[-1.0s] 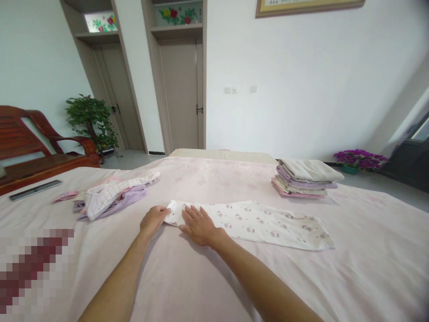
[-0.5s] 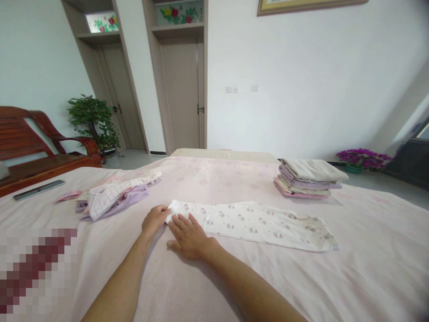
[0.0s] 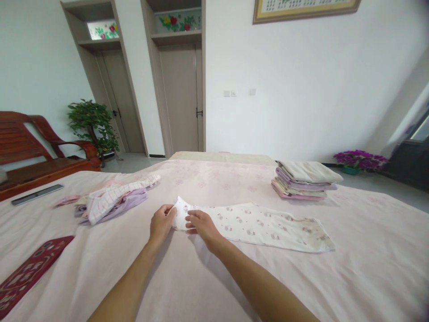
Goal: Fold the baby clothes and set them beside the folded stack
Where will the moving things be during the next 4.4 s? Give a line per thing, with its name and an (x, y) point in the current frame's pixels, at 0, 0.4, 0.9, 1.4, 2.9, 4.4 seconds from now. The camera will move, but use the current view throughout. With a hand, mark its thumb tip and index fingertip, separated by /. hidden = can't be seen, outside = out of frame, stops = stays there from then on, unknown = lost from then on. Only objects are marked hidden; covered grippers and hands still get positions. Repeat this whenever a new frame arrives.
white printed baby pants: (252, 224) (260, 226) (256, 228) (272, 225) (276, 228) (280, 229)
right hand: (188, 217)/(185, 215) (202, 208)/(202, 215) (234, 194)/(231, 192) (293, 207)/(283, 200) (314, 224)/(307, 214) (297, 235)/(292, 221)

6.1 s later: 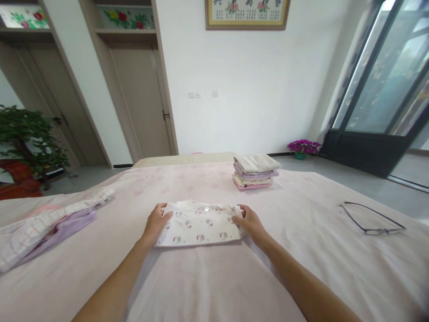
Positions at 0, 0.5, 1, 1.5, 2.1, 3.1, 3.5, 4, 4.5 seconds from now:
white printed baby pants: (201, 224) (191, 226) (193, 225) (193, 226) (194, 227) (194, 227) (192, 229) (195, 228) (195, 226)
left hand: (171, 214)/(168, 206) (201, 250)/(207, 229) (201, 252)/(204, 230) (201, 250)/(202, 230) (201, 250)/(203, 226) (178, 228)/(177, 214) (162, 221)/(163, 212) (161, 226)/(155, 235) (164, 222)/(157, 216)
right hand: (235, 219)/(236, 208) (198, 210)/(193, 206) (175, 209)/(172, 207) (169, 202)/(170, 200) (163, 204)/(162, 199) (207, 234)/(203, 219) (211, 233)/(209, 217) (201, 247)/(195, 227) (192, 260)/(186, 236)

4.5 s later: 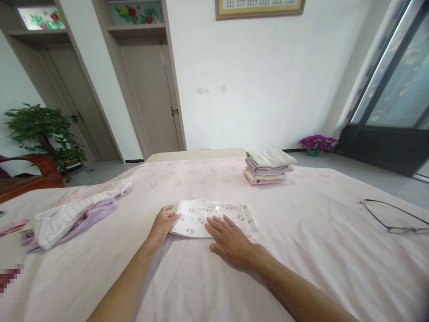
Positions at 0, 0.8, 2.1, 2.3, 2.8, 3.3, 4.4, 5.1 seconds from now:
white printed baby pants: (211, 217) (228, 217) (229, 215) stops
left hand: (182, 213)/(174, 206) (221, 212)/(218, 199) (226, 246)/(233, 229) (225, 245)/(233, 230) (226, 244)/(232, 228) (225, 245)/(232, 228) (218, 234)/(223, 226) (216, 229)/(220, 229)
right hand: (211, 248)/(204, 226) (225, 217)/(220, 210) (249, 221)/(242, 209) (249, 220)/(245, 208) (246, 218)/(242, 203) (242, 221)/(243, 208) (236, 222)/(232, 208) (235, 233)/(229, 227)

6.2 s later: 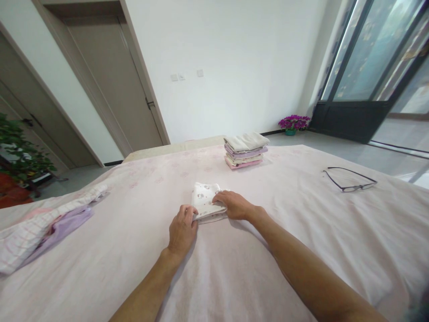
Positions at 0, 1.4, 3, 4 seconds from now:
white printed baby pants: (210, 202) (208, 202) hidden (208, 163)
left hand: (191, 221)/(197, 214) (184, 206)/(189, 199) (179, 202)/(184, 198) (181, 203)/(187, 199)
right hand: (224, 209)/(214, 204) (219, 202)/(229, 182) unknown

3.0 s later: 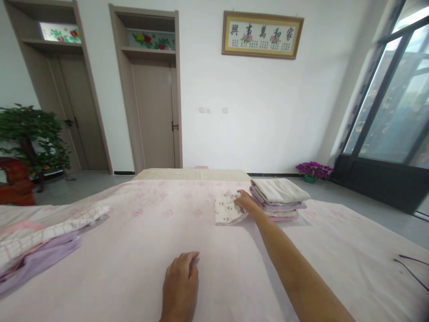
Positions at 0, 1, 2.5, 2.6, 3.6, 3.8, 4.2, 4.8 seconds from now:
striped baby pants: (40, 236) (40, 236) (40, 236) (40, 236) (45, 234) (115, 254) (181, 275) (182, 284)
left hand: (191, 266)/(197, 256) (193, 269)/(201, 262) (185, 285)/(194, 270) (160, 280)/(173, 265) (73, 246)/(86, 237) (152, 285)/(161, 279) (148, 265)/(150, 248) (167, 259)/(173, 252)

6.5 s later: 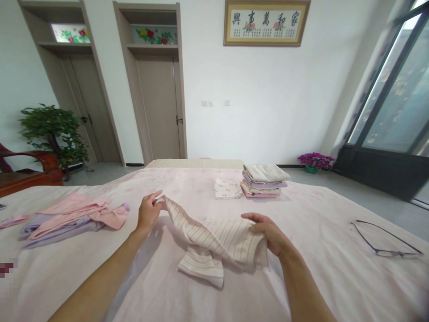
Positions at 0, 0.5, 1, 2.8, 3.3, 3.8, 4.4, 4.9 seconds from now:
striped baby pants: (213, 240) (223, 231) (232, 222) (231, 247) (226, 246) (224, 246) (228, 232) (229, 234)
left hand: (159, 202)/(161, 191) (205, 244)/(205, 233) (180, 211)/(181, 213) (174, 271)/(180, 261) (146, 247)/(160, 241) (166, 226)/(169, 217) (175, 189)/(171, 190) (170, 186)/(168, 188)

